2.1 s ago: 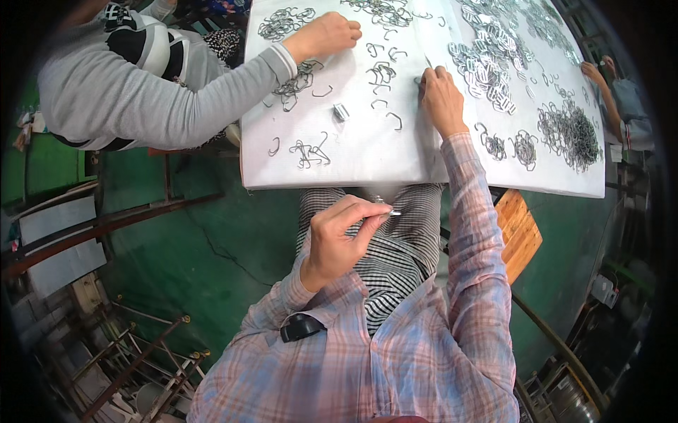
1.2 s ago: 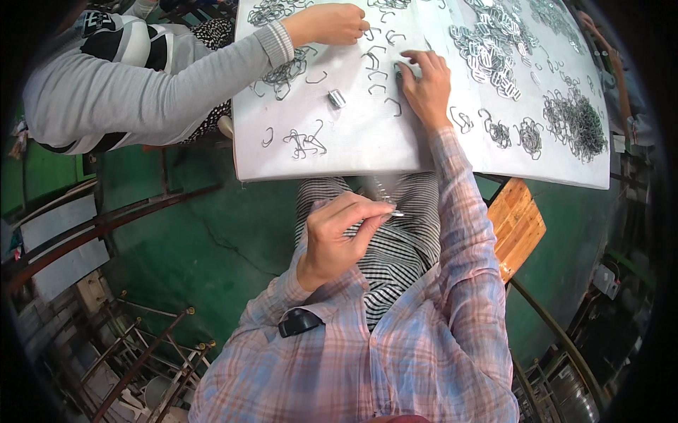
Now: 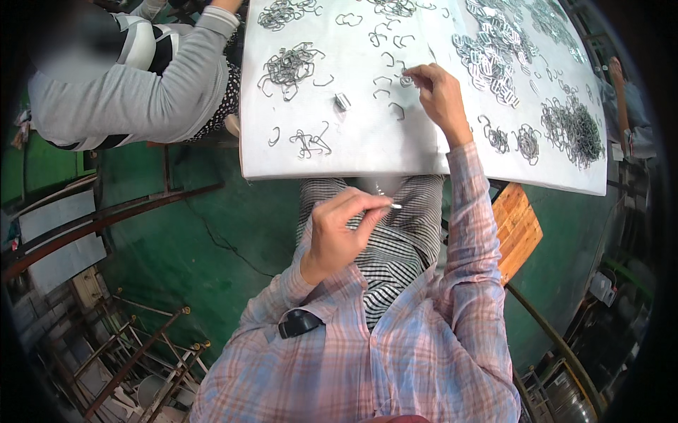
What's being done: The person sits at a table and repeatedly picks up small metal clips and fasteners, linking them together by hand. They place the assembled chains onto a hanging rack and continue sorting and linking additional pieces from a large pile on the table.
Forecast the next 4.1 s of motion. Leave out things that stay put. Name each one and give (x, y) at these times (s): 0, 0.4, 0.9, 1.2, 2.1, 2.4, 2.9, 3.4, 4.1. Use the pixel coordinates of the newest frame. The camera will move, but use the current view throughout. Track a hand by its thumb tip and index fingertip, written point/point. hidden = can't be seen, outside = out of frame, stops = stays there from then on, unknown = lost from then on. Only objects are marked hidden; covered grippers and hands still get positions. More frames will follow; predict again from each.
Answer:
long chain of metal buckles and hooks: (388, 200) (388, 192) (402, 188) (409, 190) (411, 197) (403, 195) (395, 193) (397, 198) (377, 189)
C-shaped wire hook: (404, 73) (433, 159) (415, 183) hidden hidden hidden hidden hidden hidden
silver slotted buckle: hidden hidden hidden hidden (410, 168) (404, 189) (402, 200) (411, 215) (403, 217)
left hand: (379, 210)/(384, 201) (378, 193)/(380, 183) (392, 189)/(388, 173) (390, 192)/(394, 178) (404, 171)/(406, 159) (390, 195)/(399, 181) (388, 199)/(399, 190) (397, 216)/(408, 207) (388, 218)/(399, 209)
right hand: (417, 78)/(410, 75) (436, 165)/(435, 161) (412, 195)/(417, 194) (415, 196)/(422, 196) (406, 209)/(413, 210) (398, 211)/(406, 212) (393, 207)/(399, 204) (389, 67)/(388, 64) (373, 64)/(369, 59)

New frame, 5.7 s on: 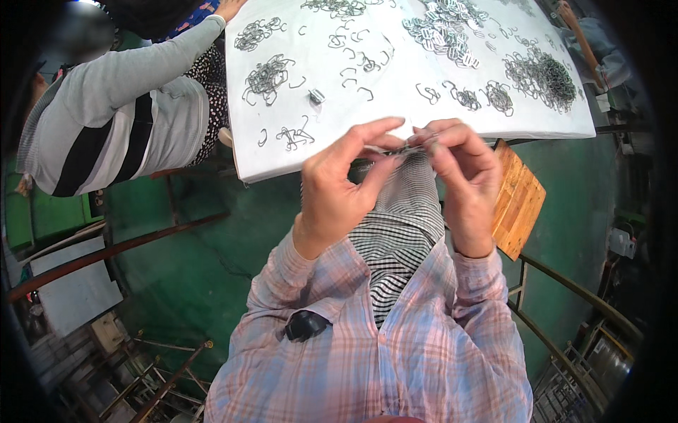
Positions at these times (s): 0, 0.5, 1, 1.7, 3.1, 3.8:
long chain of metal buckles and hooks: (408, 151) (524, 230) (580, 288) outside outside hidden
left hand: (388, 155)/(387, 123) (339, 97)/(337, 77) (469, 132)/(483, 128) (449, 124)/(479, 121) (447, 125)/(478, 124) (353, 141)/(363, 132)

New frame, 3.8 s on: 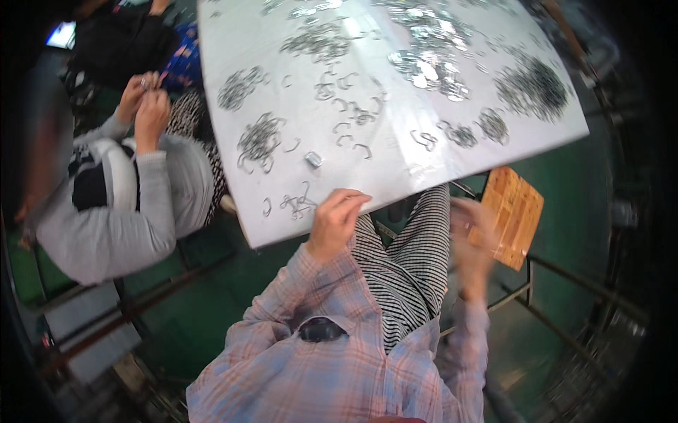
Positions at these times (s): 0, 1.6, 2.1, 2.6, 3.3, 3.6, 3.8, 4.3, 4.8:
silver slotted buckle: (312, 160) (360, 178) (354, 180) (326, 171) (337, 169) (341, 163) (340, 163) (374, 162) (441, 165)
C-shaped wire hook: (363, 150) (363, 150) (363, 150) (363, 150) (360, 153) (363, 160) (367, 160) (387, 152) hidden
left hand: (357, 203)/(367, 195) (357, 187)/(352, 157) (344, 183)/(346, 163) (326, 172)/(321, 161) (343, 171)/(333, 159) (345, 169)/(338, 159) (345, 169)/(338, 160) (375, 171)/(364, 151) (409, 118)/(411, 103)
right hand: (465, 231)/(471, 218) (364, 161)/(358, 181) (358, 168)/(353, 189) (358, 167)/(363, 187) (367, 152)/(370, 147) (372, 153)/(373, 149) (376, 154)/(375, 149) (389, 155)/(389, 156) (443, 171)/(449, 172)

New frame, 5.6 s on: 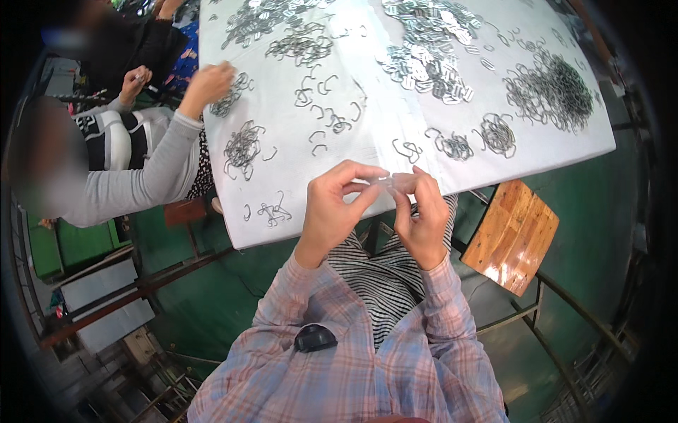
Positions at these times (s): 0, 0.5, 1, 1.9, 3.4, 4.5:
short chain of metal buckles and hooks: (389, 185) (311, 201) (301, 188) (326, 202) (390, 236) (347, 257)
left hand: (377, 187)/(379, 171) (303, 204)/(302, 190) (295, 193)/(294, 178) (321, 205)/(321, 189) (406, 123)/(401, 111) (338, 262)/(337, 258)
right hand: (395, 190)/(400, 188) (354, 174)/(356, 170) (376, 122)/(378, 119) (355, 121)/(360, 121) (395, 249)/(398, 249) (353, 124)/(361, 121)

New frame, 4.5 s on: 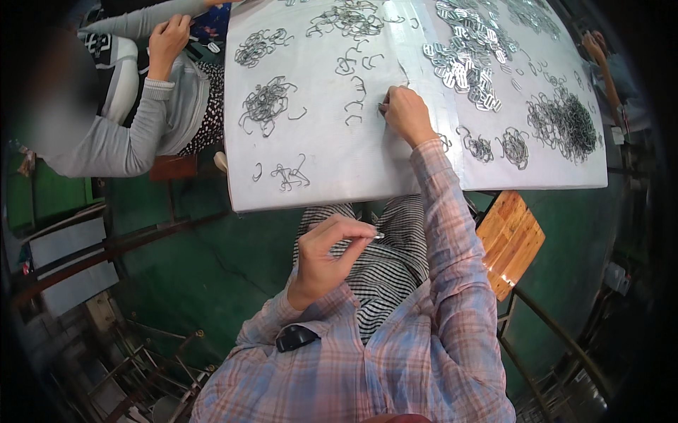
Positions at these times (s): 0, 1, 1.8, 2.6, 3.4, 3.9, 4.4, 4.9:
short chain of metal buckles and hooks: (376, 232) (397, 216) (400, 222) (375, 216) (379, 220) (392, 214) (409, 220) (410, 218)
C-shaped wire hook: hidden hidden hidden hidden (405, 176) (400, 213) hidden hidden
left hand: (364, 236)/(367, 231) (384, 170)/(391, 158) (395, 190)/(392, 179) (369, 225)/(367, 219) (374, 225)/(373, 215) (383, 225)/(379, 206) (446, 109)/(444, 100) (410, 178)/(409, 171)
right hand: (384, 106)/(392, 104) (393, 240)/(401, 241) (402, 227)/(408, 224) (386, 146)/(387, 143) (410, 176)/(411, 176) (401, 223)/(407, 218) (415, 233)/(418, 231) (418, 224)/(423, 223)

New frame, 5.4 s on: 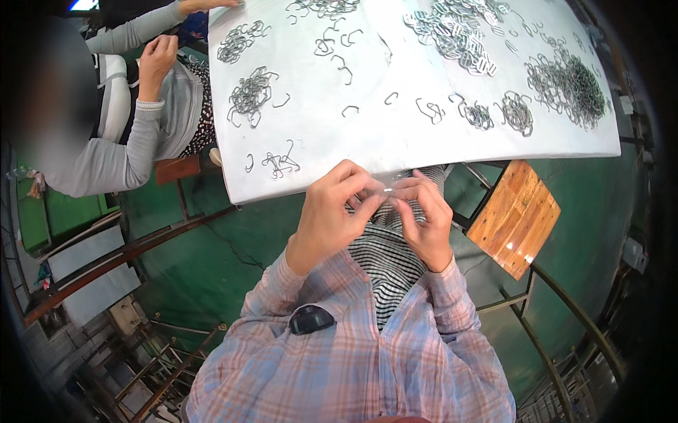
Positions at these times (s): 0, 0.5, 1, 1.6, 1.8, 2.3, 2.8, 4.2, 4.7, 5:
short chain of metal buckles and hooks: (389, 188) (358, 201) (366, 207) (369, 219) (379, 208) (379, 197) (394, 195) (360, 197) (370, 186) (376, 184)
C-shaped wire hook: (351, 110) (351, 110) (351, 110) (351, 110) (351, 110) (351, 110) hidden (351, 117) (375, 181) (377, 180)
C-shaped wire hook: hidden hidden hidden (362, 86) (400, 167) (386, 202) hidden hidden hidden hidden
left hand: (377, 196)/(378, 188) (353, 214)/(354, 206) (349, 221)/(352, 213) (365, 226)/(368, 219) (371, 217)/(371, 208) (370, 212)/(369, 197) (428, 43)/(413, 36) (351, 199)/(353, 190) (361, 190)/(358, 182) (369, 194)/(364, 184)
right hand: (398, 197)/(401, 192) (358, 75)/(359, 73) (515, 94)/(518, 94) (366, 88)/(367, 85) (400, 164)/(400, 161) (384, 209)/(394, 206) (390, 218)/(399, 217) (362, 109)/(364, 104) (386, 184)/(389, 182) (380, 188)/(386, 183)

